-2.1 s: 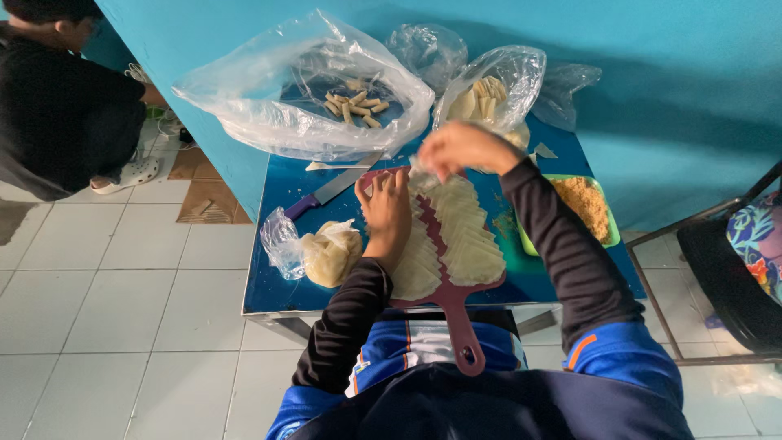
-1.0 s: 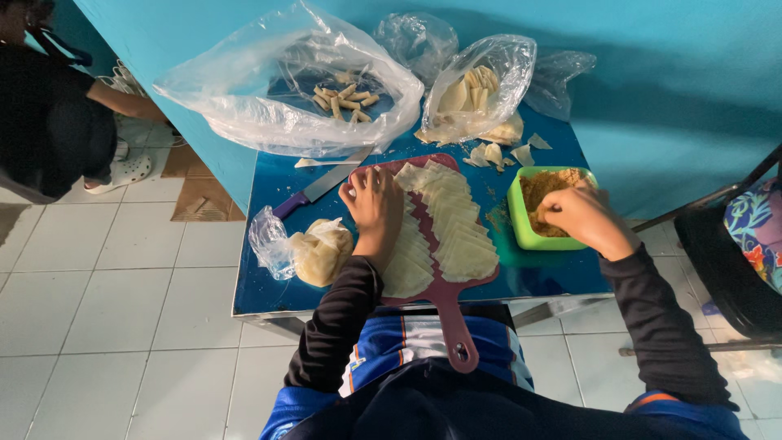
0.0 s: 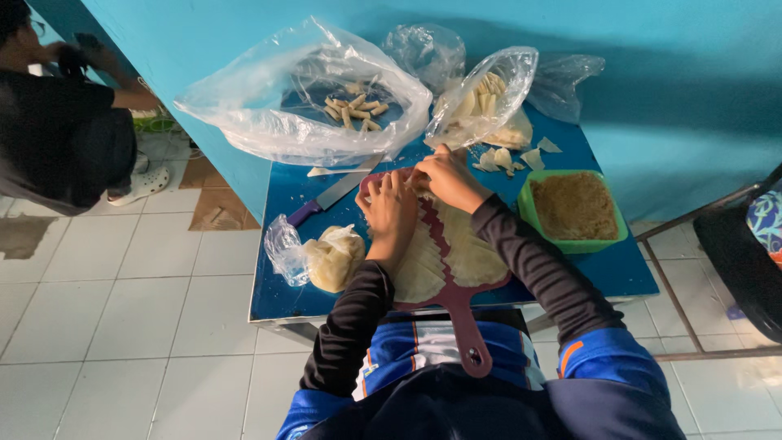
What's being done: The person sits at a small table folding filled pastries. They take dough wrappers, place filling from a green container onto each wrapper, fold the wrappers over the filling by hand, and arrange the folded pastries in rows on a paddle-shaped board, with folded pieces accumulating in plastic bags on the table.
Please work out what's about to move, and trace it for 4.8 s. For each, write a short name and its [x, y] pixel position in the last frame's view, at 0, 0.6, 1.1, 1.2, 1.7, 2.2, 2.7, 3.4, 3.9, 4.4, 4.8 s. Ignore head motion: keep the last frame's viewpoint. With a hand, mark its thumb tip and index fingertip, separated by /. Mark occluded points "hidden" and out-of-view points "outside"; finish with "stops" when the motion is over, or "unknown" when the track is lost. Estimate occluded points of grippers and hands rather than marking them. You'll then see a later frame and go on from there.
left hand: [413, 186]/[399, 173] [410, 190]/[400, 175] [414, 188]/[398, 175] [420, 192]/[400, 175] [414, 183]/[403, 174] [420, 187]/[419, 179] [423, 186]/[417, 172] [420, 198]/[417, 185] [416, 179]/[411, 172] [415, 179]/[411, 169] [413, 187]/[417, 177]
right hand: [410, 183]/[411, 177] [418, 183]/[417, 178] [423, 184]/[425, 177] [425, 187]/[426, 180] [432, 173]/[432, 171] [437, 176]/[442, 173] [428, 169]/[426, 165] [442, 190]/[434, 186] [424, 188]/[424, 178] [423, 178]/[423, 168] [428, 186]/[420, 174]

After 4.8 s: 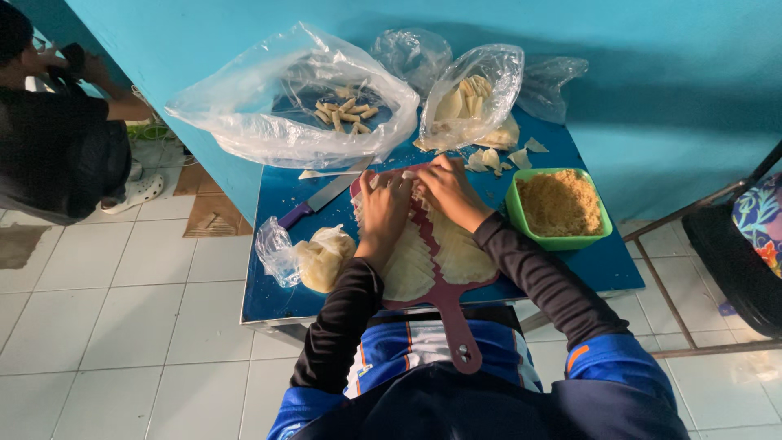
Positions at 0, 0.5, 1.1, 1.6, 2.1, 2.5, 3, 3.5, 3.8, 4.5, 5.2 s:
dough wrapper for a small pastry roll: [409, 176] [411, 174] [409, 174] [408, 177] [401, 180] [396, 178] [399, 179] [402, 183] [408, 164] [361, 143] [294, 113]
left hand: [405, 189]/[409, 179] [403, 186]/[406, 171] [403, 187]/[405, 173] [400, 186]/[401, 174] [396, 186]/[399, 169] [383, 185]/[387, 158] [380, 186]/[381, 158] [390, 188]/[393, 168] [426, 230]/[433, 213] [453, 274]/[464, 257] [464, 280]/[453, 261]
right hand: [420, 188]/[411, 176] [421, 181]/[412, 168] [416, 182]/[411, 172] [417, 180]/[411, 173] [413, 183]/[405, 175] [406, 178]/[398, 164] [409, 171]/[409, 170] [414, 182]/[408, 177] [405, 166]/[402, 166] [395, 109]/[391, 71] [503, 268]/[503, 254]

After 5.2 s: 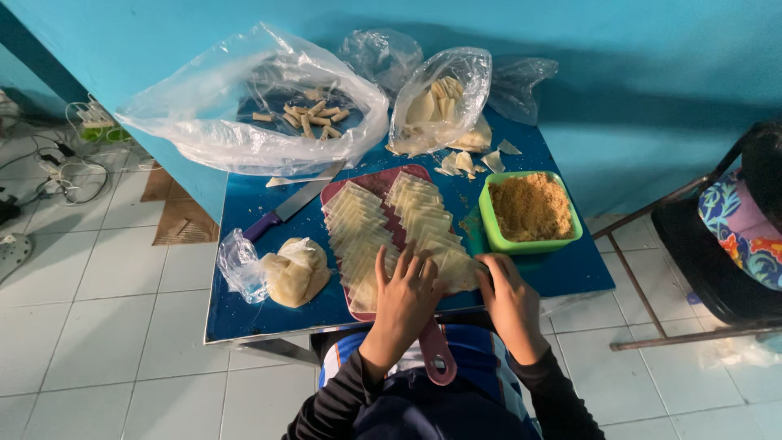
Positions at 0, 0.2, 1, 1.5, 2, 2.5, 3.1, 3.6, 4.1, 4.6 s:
left hand: [442, 283]/[431, 265] [440, 282]/[427, 273] [420, 280]/[406, 273] [404, 250]/[403, 236] [404, 223]/[403, 210] [404, 213]/[395, 205] [401, 209]/[391, 203] [394, 214]/[390, 208] [404, 224]/[393, 218] [403, 222]/[395, 216]
right hand: [480, 270]/[480, 256] [477, 271]/[478, 257] [462, 266]/[459, 260] [456, 251]/[451, 240] [453, 227]/[441, 210] [440, 215]/[428, 198] [435, 210]/[431, 199] [434, 214]/[434, 207] stops

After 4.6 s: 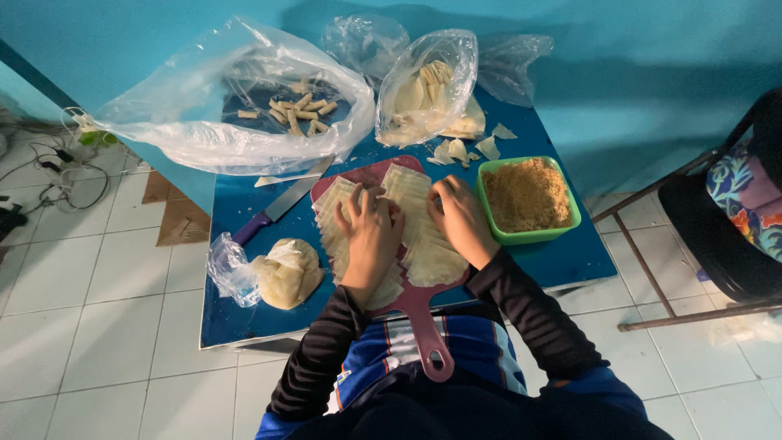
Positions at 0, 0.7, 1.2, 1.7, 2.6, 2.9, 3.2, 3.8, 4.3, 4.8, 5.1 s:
right hand: [430, 204]/[435, 199] [430, 201]/[430, 195] [430, 203]/[429, 197] [426, 209]/[429, 201] [430, 208]/[429, 204] [426, 210]/[429, 205] [425, 208]/[429, 201] [426, 208]/[426, 202] [426, 207]/[427, 201] [433, 210]/[431, 208] [434, 225]/[436, 219]

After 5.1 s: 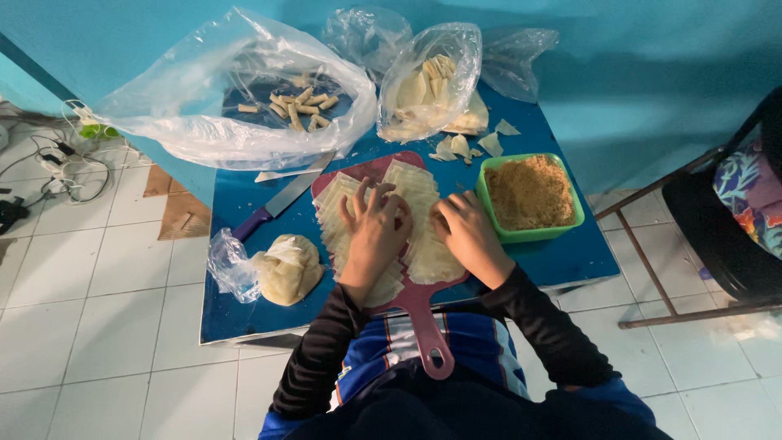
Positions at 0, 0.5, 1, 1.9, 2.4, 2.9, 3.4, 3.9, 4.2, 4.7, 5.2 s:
tied plastic bag of pale paste: [286, 270] [286, 270] [286, 270] [286, 270] [286, 270] [286, 270] [286, 270] [302, 249] [360, 272] [298, 266] [312, 267]
left hand: [406, 216]/[404, 210] [410, 217]/[406, 211] [407, 218]/[409, 208] [379, 257]/[382, 245] [325, 334]/[340, 318] [264, 301]/[251, 279] [321, 253]/[312, 235] [307, 223]/[320, 228] [366, 240]/[360, 242] [314, 243]/[317, 231] [342, 253]/[307, 238]
right hand: [435, 222]/[438, 215] [433, 220]/[439, 216] [434, 219]/[436, 210] [430, 259]/[419, 245] [412, 379]/[386, 362] [414, 368]/[393, 347] [426, 351]/[409, 341] [406, 353]/[377, 326] [366, 338]/[340, 318] [434, 324]/[406, 306] [441, 293]/[412, 277]

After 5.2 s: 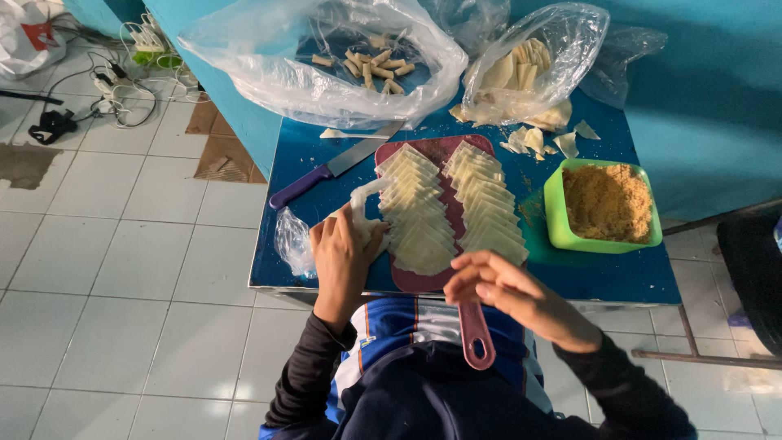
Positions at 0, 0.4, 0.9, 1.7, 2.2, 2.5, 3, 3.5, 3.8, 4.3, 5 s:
tied plastic bag of pale paste: [354, 235] [358, 238] [339, 225] [433, 284] [419, 292] [416, 290] [414, 300] [417, 306] [418, 303] [406, 310] [414, 291]
left hand: [382, 227]/[351, 205] [367, 243]/[361, 216] [347, 215]/[339, 197] [441, 276]/[449, 237] [438, 267]/[434, 240] [425, 271]/[438, 234] [435, 269]/[437, 251] [423, 268]/[438, 244] [424, 254]/[431, 244] [395, 277]/[422, 249] [429, 250]/[426, 246]
right hand: [481, 288]/[452, 265] [456, 258]/[432, 240] [504, 262]/[481, 253] [428, 278]/[415, 263] [415, 290]/[402, 269] [424, 281]/[400, 264] [406, 301]/[398, 278] [423, 261]/[395, 262] [424, 259]/[394, 262] [410, 270]/[391, 268] [397, 314]/[397, 267]

